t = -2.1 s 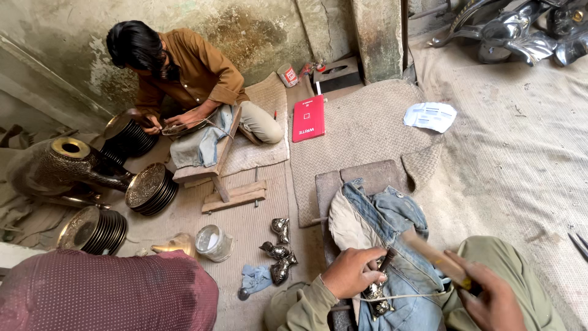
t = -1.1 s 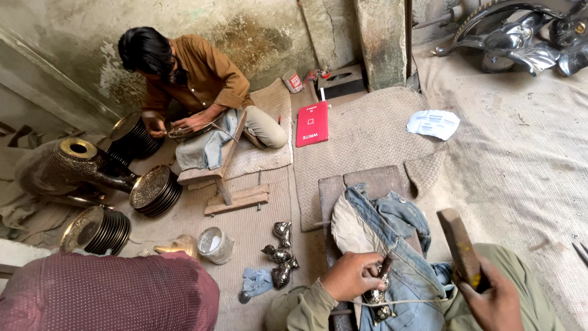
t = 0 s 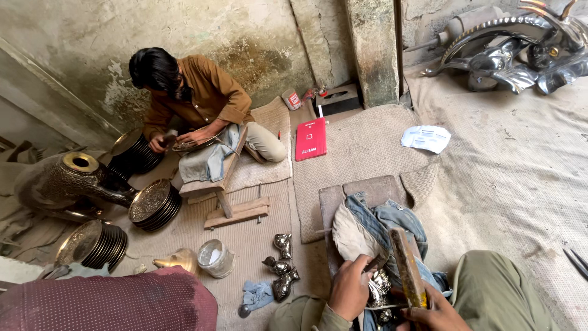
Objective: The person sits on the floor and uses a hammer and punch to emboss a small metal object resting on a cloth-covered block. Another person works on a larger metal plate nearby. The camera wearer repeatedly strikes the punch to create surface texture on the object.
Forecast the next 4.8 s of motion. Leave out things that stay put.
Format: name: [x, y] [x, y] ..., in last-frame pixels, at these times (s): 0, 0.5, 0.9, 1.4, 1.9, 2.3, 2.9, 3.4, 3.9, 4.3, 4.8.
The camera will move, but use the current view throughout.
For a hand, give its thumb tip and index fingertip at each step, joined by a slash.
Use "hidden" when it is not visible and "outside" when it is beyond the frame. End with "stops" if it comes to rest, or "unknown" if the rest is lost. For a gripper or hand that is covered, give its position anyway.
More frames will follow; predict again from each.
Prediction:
wooden striking stick with yellow end: [409, 271] [422, 281] [424, 284] [443, 285] [448, 286] [452, 281] [443, 270] [438, 271] [433, 272] [435, 271] [451, 252]
dark metal punch: [375, 264] [368, 274] [368, 282] [354, 275] [387, 280] [387, 278] stops
small engraved metal figurine: [379, 293] [382, 296] [383, 299] [383, 301] [391, 310] stops
left hand: [369, 273]/[370, 258] [367, 277]/[370, 268] [368, 283]/[370, 276] [364, 282]/[357, 273] [393, 290]/[391, 270] [394, 289]/[389, 266] [392, 288]/[391, 266] [393, 290]/[393, 268] [392, 289]/[387, 265] [392, 289]/[387, 265] [393, 292]/[388, 272]
right hand: [407, 307]/[404, 280] [416, 314]/[419, 274] [424, 322]/[422, 282] [438, 322]/[444, 293] [471, 328]/[467, 287] [481, 310]/[474, 275] [484, 305]/[467, 269] [480, 295]/[456, 259] [480, 296]/[448, 259] [484, 298]/[448, 257] [463, 283]/[457, 246]

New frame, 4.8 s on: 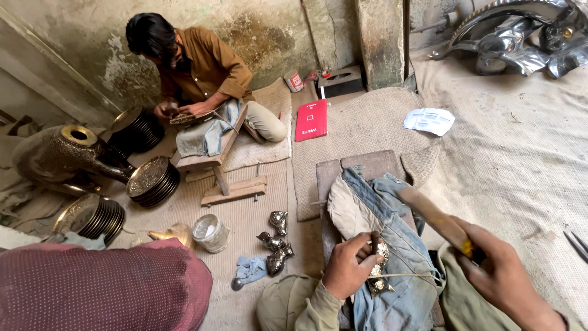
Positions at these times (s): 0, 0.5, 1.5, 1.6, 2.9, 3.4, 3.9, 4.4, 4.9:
wooden striking stick with yellow end: [439, 222] [438, 235] [427, 241] [429, 225] [393, 255] [381, 264] [409, 256] [421, 226] [424, 208]
dark metal punch: [375, 242] [375, 241] [372, 248] [371, 246] [350, 239] [340, 241] [349, 243] [364, 232] [367, 232]
small engraved metal figurine: [378, 268] [378, 268] [378, 268] [378, 268] [372, 263] [362, 260] [370, 257] [372, 263] [372, 263]
left hand: [382, 257]/[378, 239] [381, 258]/[377, 240] [379, 262]/[378, 248] [378, 262]/[376, 248] [358, 252]/[356, 240] [349, 248]/[346, 239] [353, 252]/[348, 245] [374, 247]/[368, 226] [373, 248]/[371, 228]
right hand: [448, 251]/[445, 216] [473, 253]/[448, 220] [465, 253]/[433, 223] [459, 253]/[439, 220] [391, 284]/[386, 262] [384, 302]/[384, 275] [411, 295]/[412, 264] [452, 254]/[440, 210] [463, 236]/[439, 197]

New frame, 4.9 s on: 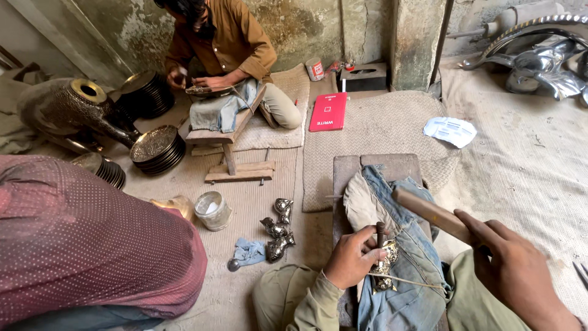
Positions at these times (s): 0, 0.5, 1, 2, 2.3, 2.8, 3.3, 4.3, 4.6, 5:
wooden striking stick with yellow end: [443, 220] [438, 233] [432, 217] [424, 225] [418, 222] [421, 240] [430, 257] [387, 220] [383, 220] [381, 220]
dark metal punch: [380, 235] [380, 239] [377, 240] [370, 242] [367, 247] [365, 249] [357, 243] [352, 239] stops
left hand: [385, 253]/[385, 232] [385, 256]/[386, 239] [385, 256]/[384, 240] [378, 259]/[378, 245] [380, 263]/[373, 253] [376, 263]/[374, 256] [370, 248]/[361, 239] [367, 243]/[357, 237] [366, 243]/[357, 244] [364, 244]/[356, 238]
right hand: [480, 253]/[460, 211] [482, 250]/[445, 218] [476, 240]/[454, 209] [471, 238]/[431, 211] [455, 238]/[425, 205] [465, 258]/[426, 222] [462, 279]/[437, 243] [426, 231]/[388, 199] [416, 232]/[384, 199] [413, 232]/[381, 195]

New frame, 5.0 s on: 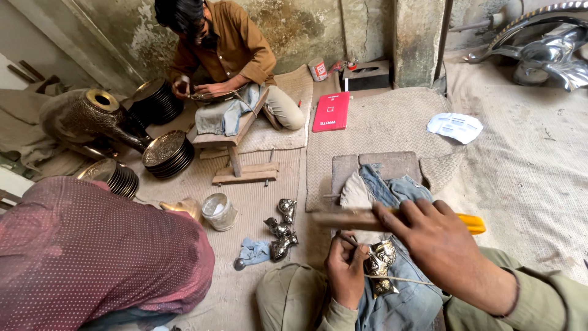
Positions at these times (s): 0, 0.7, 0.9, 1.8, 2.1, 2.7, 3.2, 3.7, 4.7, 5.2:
wooden striking stick with yellow end: [377, 221] [381, 224] [381, 226] [378, 226] [384, 237] [396, 244] [393, 251] [395, 250] [429, 255] [424, 243]
dark metal punch: [350, 240] [353, 243] [354, 245] [352, 247] [355, 256] [355, 260] [355, 271] [354, 273] [383, 243] [384, 243]
left hand: [364, 245]/[357, 239] [366, 244]/[358, 244] [368, 245]/[361, 241] [368, 252]/[358, 247] [370, 252]/[361, 251] [369, 257]/[361, 257] [371, 264]/[366, 254] [366, 263]/[360, 255] [391, 260]/[394, 239] [390, 261]/[384, 248]
right hand: [408, 233]/[376, 196] [410, 237]/[380, 201] [411, 239]/[381, 204] [412, 245]/[383, 203] [416, 249]/[387, 211] [425, 259]/[395, 219] [430, 264]/[394, 228] [427, 262]/[404, 227] [420, 283]/[421, 270] [467, 274]/[460, 250]

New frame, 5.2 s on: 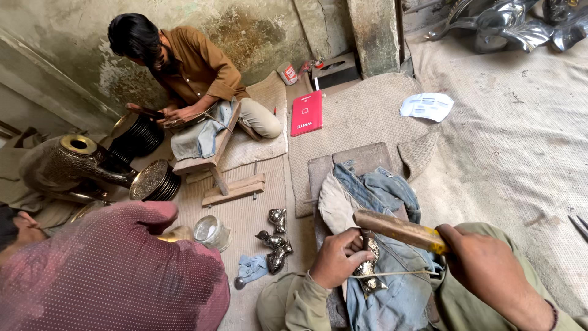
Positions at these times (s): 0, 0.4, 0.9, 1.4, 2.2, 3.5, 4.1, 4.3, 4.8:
wooden striking stick with yellow end: [402, 232] [402, 228] [401, 220] [395, 232] [400, 235] [422, 233] [400, 233] [415, 238] [419, 194]
dark metal punch: [365, 239] [363, 238] [363, 240] [359, 243] [358, 243] [348, 237] [344, 236] [352, 225] [373, 209]
left hand: [373, 256]/[366, 244] [371, 255]/[369, 238] [370, 254]/[370, 240] [371, 254]/[364, 246] [367, 251]/[365, 234] [358, 242]/[354, 232] [355, 239]/[350, 230] [364, 233]/[357, 225] [380, 225]/[370, 208]
right hand: [447, 254]/[437, 232] [454, 248]/[443, 231] [445, 243]/[438, 223] [439, 247]/[428, 225] [440, 249]/[433, 227] [439, 254]/[437, 238] [435, 250]/[430, 224] [420, 262]/[425, 251] [423, 217]/[433, 209]

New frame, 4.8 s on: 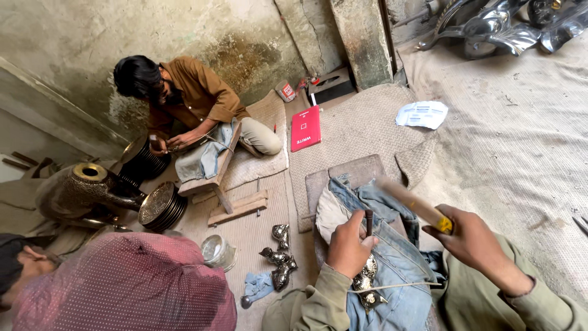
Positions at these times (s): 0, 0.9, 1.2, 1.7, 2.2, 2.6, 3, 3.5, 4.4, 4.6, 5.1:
wooden striking stick with yellow end: [415, 205] [405, 199] [405, 212] [409, 196] [403, 211] [401, 214] [402, 205] [402, 215] [403, 206] [410, 200] [401, 214]
dark metal punch: [369, 223] [368, 223] [367, 224] [367, 225] [365, 225] [363, 227] [363, 229] [362, 230] [360, 235] [360, 236] [358, 239]
left hand: [378, 239]/[366, 222] [376, 241]/[367, 224] [375, 242]/[366, 227] [373, 243]/[369, 222] [372, 244]/[368, 225] [371, 245]/[368, 225] [369, 247]/[367, 228] [370, 249]/[365, 231] [369, 252]/[368, 232] [370, 252]/[366, 238] [368, 256]/[366, 238]
right hand: [421, 228]/[430, 220] [436, 223]/[430, 207] [446, 221]/[437, 212] [437, 222]/[437, 212] [434, 227]/[429, 212] [433, 225]/[427, 210] [428, 224]/[425, 209] [442, 228]/[432, 220] [442, 225]/[432, 207] [422, 232]/[415, 217] [445, 224]/[439, 218]

